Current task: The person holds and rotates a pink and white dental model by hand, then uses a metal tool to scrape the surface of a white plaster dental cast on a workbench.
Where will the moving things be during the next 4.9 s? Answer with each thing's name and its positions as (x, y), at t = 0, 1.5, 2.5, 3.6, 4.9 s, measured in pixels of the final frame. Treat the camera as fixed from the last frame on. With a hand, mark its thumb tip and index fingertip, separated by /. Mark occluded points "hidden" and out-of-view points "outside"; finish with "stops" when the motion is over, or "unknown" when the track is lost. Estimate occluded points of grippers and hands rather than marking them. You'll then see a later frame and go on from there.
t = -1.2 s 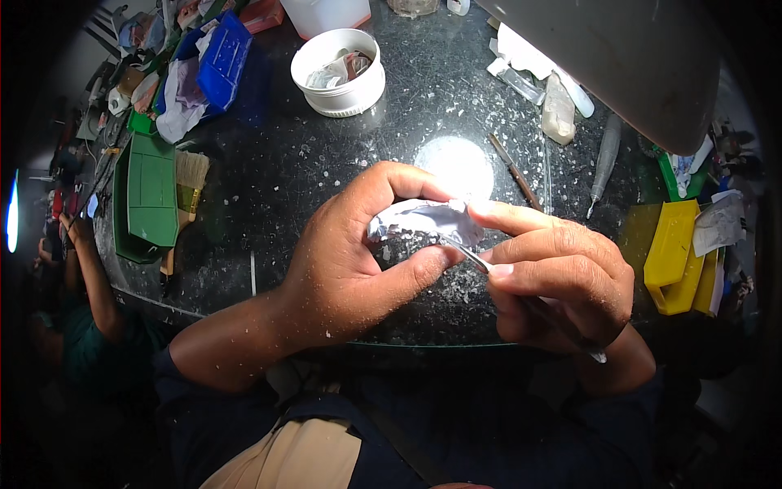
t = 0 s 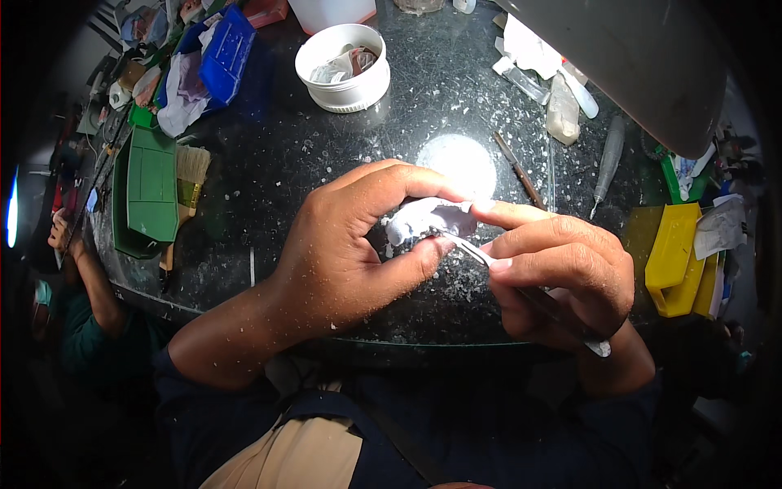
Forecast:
left hand: (427, 242)/(454, 196) (432, 247)/(439, 189) (418, 240)/(425, 189) stops
right hand: (496, 267)/(502, 261) (506, 273)/(515, 265) (494, 270)/(499, 265) (490, 285)/(496, 266) (484, 272)/(491, 264)

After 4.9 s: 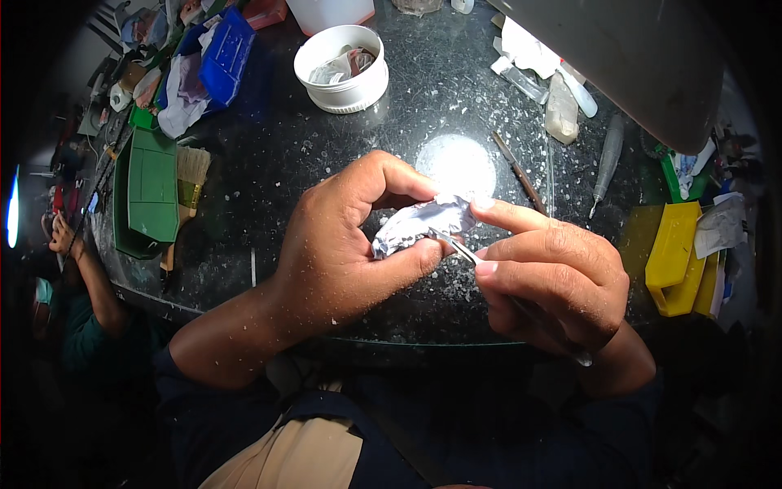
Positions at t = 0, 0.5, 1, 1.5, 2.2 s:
metal scraping tool: (511, 292) (511, 294) (512, 293) (528, 298) (516, 299)
right hand: (483, 272)/(489, 263) (484, 271)/(493, 263) (483, 269)/(493, 263) (495, 274)/(505, 265) (485, 276)/(495, 269)

